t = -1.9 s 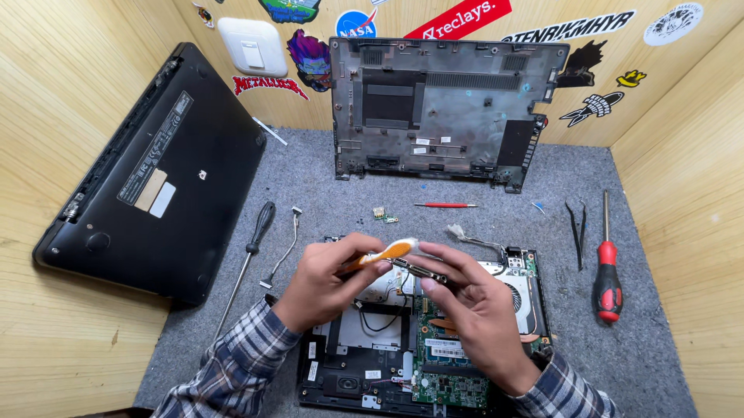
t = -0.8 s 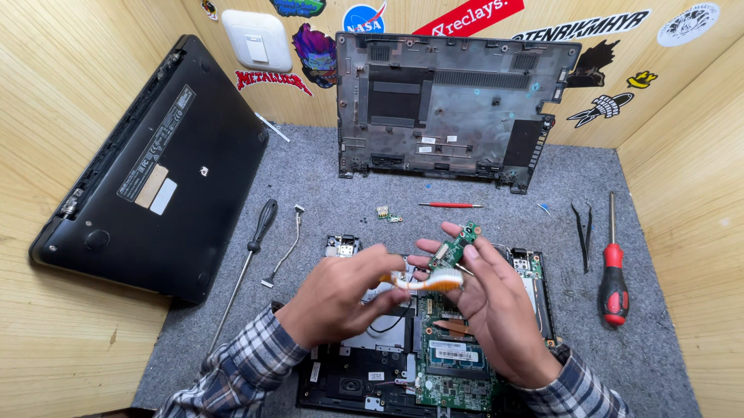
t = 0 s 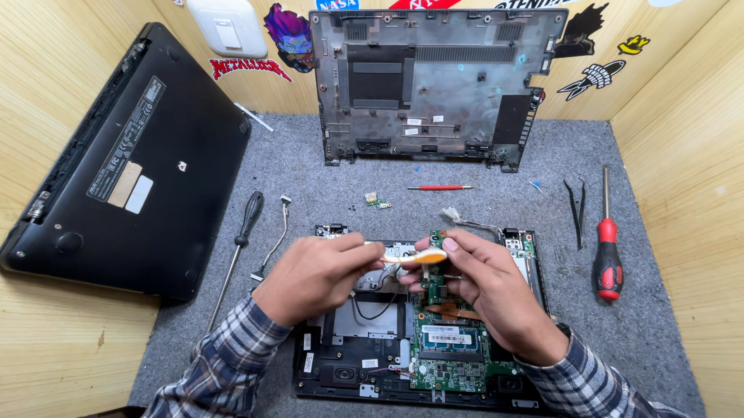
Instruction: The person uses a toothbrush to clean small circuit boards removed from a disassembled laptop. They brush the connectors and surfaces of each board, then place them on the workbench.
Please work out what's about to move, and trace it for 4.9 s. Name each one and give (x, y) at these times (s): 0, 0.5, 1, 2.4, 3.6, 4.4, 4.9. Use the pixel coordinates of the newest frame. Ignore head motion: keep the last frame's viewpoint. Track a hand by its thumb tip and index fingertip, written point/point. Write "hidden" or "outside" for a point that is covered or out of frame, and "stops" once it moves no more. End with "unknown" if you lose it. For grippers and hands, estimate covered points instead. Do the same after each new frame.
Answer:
orange and white toothbrush: (393, 260) (395, 260) (397, 265) (403, 261) (384, 236) stops
long narrow green circuit board: (436, 272) (444, 266) (444, 260) (447, 265) (436, 251) stops
left hand: (374, 265)/(376, 256) (377, 262)/(376, 256) (374, 268)/(381, 260) (382, 263)/(383, 261) (373, 248)/(376, 241) (365, 247)/(371, 234) (368, 243)/(369, 234)
right hand: (445, 244)/(415, 246) (455, 241)/(426, 246) (455, 238)/(424, 241) (455, 239)/(427, 250) (432, 264)/(421, 223) stops

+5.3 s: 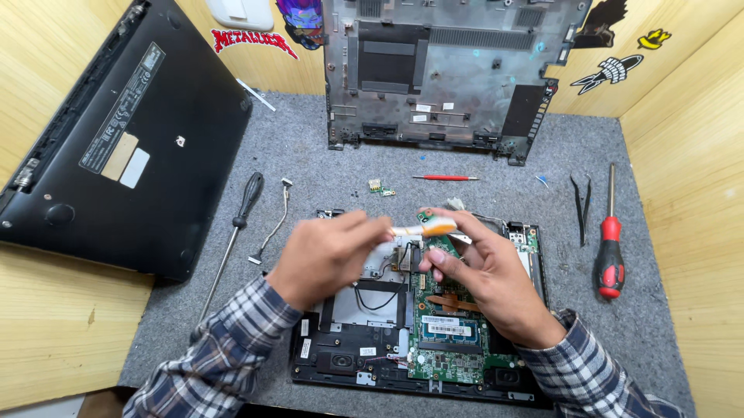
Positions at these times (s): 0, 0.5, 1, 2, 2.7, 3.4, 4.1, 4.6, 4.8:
orange and white toothbrush: (400, 231) (371, 243) (377, 235) (400, 250) (387, 234) (372, 218) (394, 240) (396, 243) (404, 255)
long narrow green circuit board: (438, 243) (424, 274) (410, 273) (438, 234) (434, 239) stops
left hand: (387, 240)/(387, 235) (395, 258)/(382, 265) (392, 253)/(387, 258) (385, 256)/(385, 254) (366, 240)/(374, 234) (354, 225)/(361, 223) (376, 246)/(378, 248) (378, 248)/(382, 249) (384, 257)/(382, 259)
right hand: (428, 255)/(420, 213) (408, 284)/(407, 241) (401, 285)/(385, 281) (429, 258)/(416, 224) (428, 261)/(415, 223) (430, 263)/(419, 219) (425, 260)/(410, 223) stops

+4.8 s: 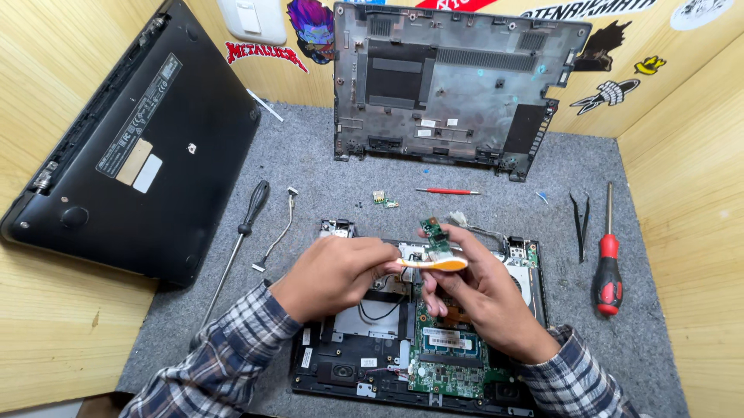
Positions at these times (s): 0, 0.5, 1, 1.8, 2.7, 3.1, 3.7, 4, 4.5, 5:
orange and white toothbrush: (410, 264) (385, 233) (366, 243) (359, 239) (351, 226) (346, 227) (343, 227) (342, 228) (346, 234) (351, 237)
long narrow green circuit board: (439, 246) (427, 264) (410, 279) (407, 278) (408, 280) (409, 284) (410, 286) (409, 286) (408, 290) (411, 280)
left hand: (391, 265)/(389, 266) (387, 252)/(402, 241) (389, 263)/(399, 255) (384, 259)/(379, 266) (382, 251)/(372, 267) (380, 254)/(373, 268) (378, 253)/(373, 268) (381, 252)/(379, 271) (382, 256)/(371, 273) (384, 260)/(370, 276)
right hand: (433, 271)/(420, 232) (425, 286)/(408, 233) (406, 302)/(381, 246) (420, 293)/(399, 280) (429, 310)/(393, 267) (430, 314)/(388, 271) (436, 306)/(383, 275) (432, 307)/(384, 280) (426, 310)/(394, 299) (419, 311)/(411, 289)

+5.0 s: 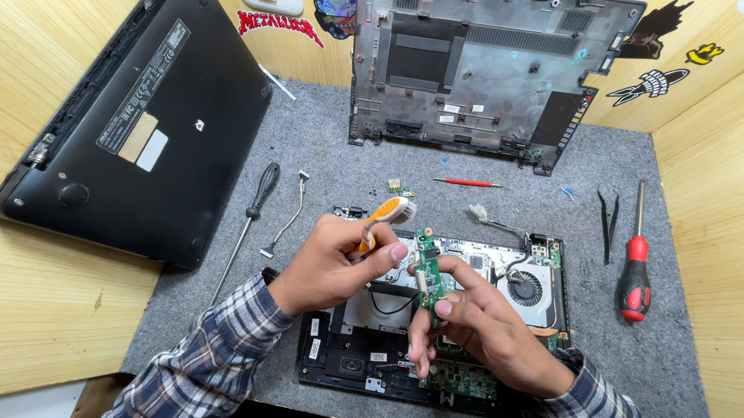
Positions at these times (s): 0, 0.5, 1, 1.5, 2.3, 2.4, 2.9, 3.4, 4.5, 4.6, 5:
orange and white toothbrush: (367, 226) (369, 229) (369, 230) (381, 237) (401, 247) (420, 277) (418, 271) (418, 262) (415, 254) (424, 269) (426, 267)
long narrow green circuit board: (429, 274) (432, 276) (435, 276) (434, 270) (458, 250) (457, 255) (460, 246) (450, 247) (464, 255) stops
left hand: (402, 252)/(386, 268) (402, 253)/(388, 268) (403, 253)/(387, 267) (410, 264)/(399, 266) (395, 253)/(392, 240) (411, 278)/(396, 271) (408, 270)/(392, 266) (412, 268)/(396, 257) (409, 259)/(404, 242) (414, 269)/(403, 257) (415, 268)/(404, 257)
right hand: (437, 308)/(428, 284) (438, 310)/(427, 288) (438, 312)/(434, 284) (437, 300)/(430, 279) (473, 281)/(447, 242) (473, 285)/(439, 245) (474, 275)/(440, 236) (468, 265)/(423, 245) (478, 268)/(429, 247) stops

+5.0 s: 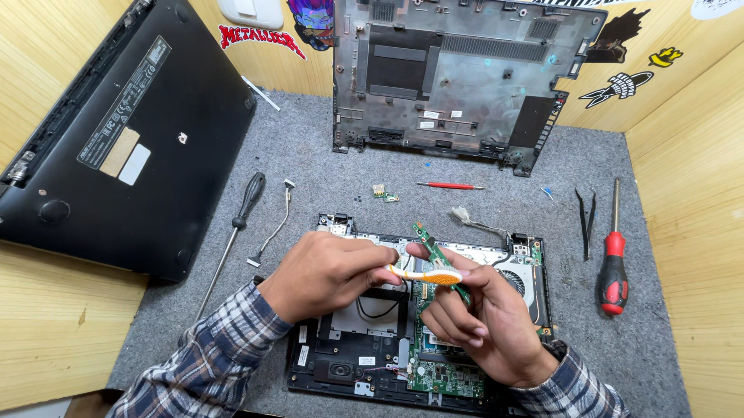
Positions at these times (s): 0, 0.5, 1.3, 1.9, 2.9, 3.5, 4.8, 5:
orange and white toothbrush: (406, 275) (353, 201) (371, 280) (369, 253) (386, 260) (390, 260) (399, 274) (399, 270)
long narrow green circuit board: (443, 262) (443, 261) (422, 305) (403, 301) (426, 254) stops
left hand: (395, 277)/(385, 266) (351, 212)/(353, 213) (365, 272)/(392, 267) (388, 273)/(374, 279) (376, 264)/(365, 253) (373, 260)/(359, 260) (390, 278)/(368, 274) (385, 272)/(368, 273)
right hand: (457, 275)/(406, 254) (454, 274)/(410, 256) (429, 309)/(428, 329) (428, 290)/(379, 310) (422, 291)/(421, 250) (420, 292)/(420, 248) (443, 298)/(419, 244) (442, 299)/(419, 243)

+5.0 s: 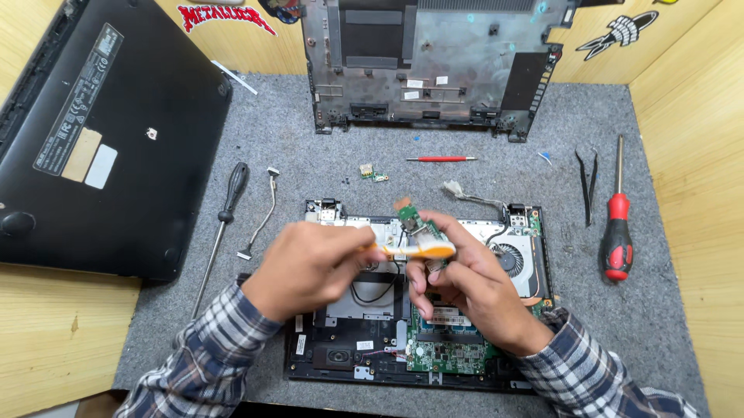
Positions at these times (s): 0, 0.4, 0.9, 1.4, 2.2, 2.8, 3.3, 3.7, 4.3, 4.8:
orange and white toothbrush: (391, 251) (377, 235) (391, 255) (366, 221) (367, 217) (379, 230) (379, 235) (360, 208) (387, 233) (380, 227)
long narrow green circuit board: (422, 232) (421, 239) (420, 235) (432, 241) (436, 232) (449, 245) (455, 245) (479, 224) (463, 240) (461, 240)
left hand: (377, 255)/(359, 257) (364, 240)/(342, 248) (368, 252)/(364, 258) (357, 227)/(342, 235) (355, 226)/(341, 232) (367, 235)/(349, 244) (365, 239)/(355, 245) (353, 220)/(341, 223) (366, 241)/(377, 225) (357, 233)/(373, 225)
right hand: (437, 278)/(409, 222) (428, 275)/(408, 221) (426, 272)/(410, 221) (438, 277)/(420, 222) (443, 249)/(427, 225) (432, 249)/(426, 235) (433, 252)/(422, 238) (466, 227)/(453, 216) (439, 240)/(424, 220) (441, 241)/(431, 220)

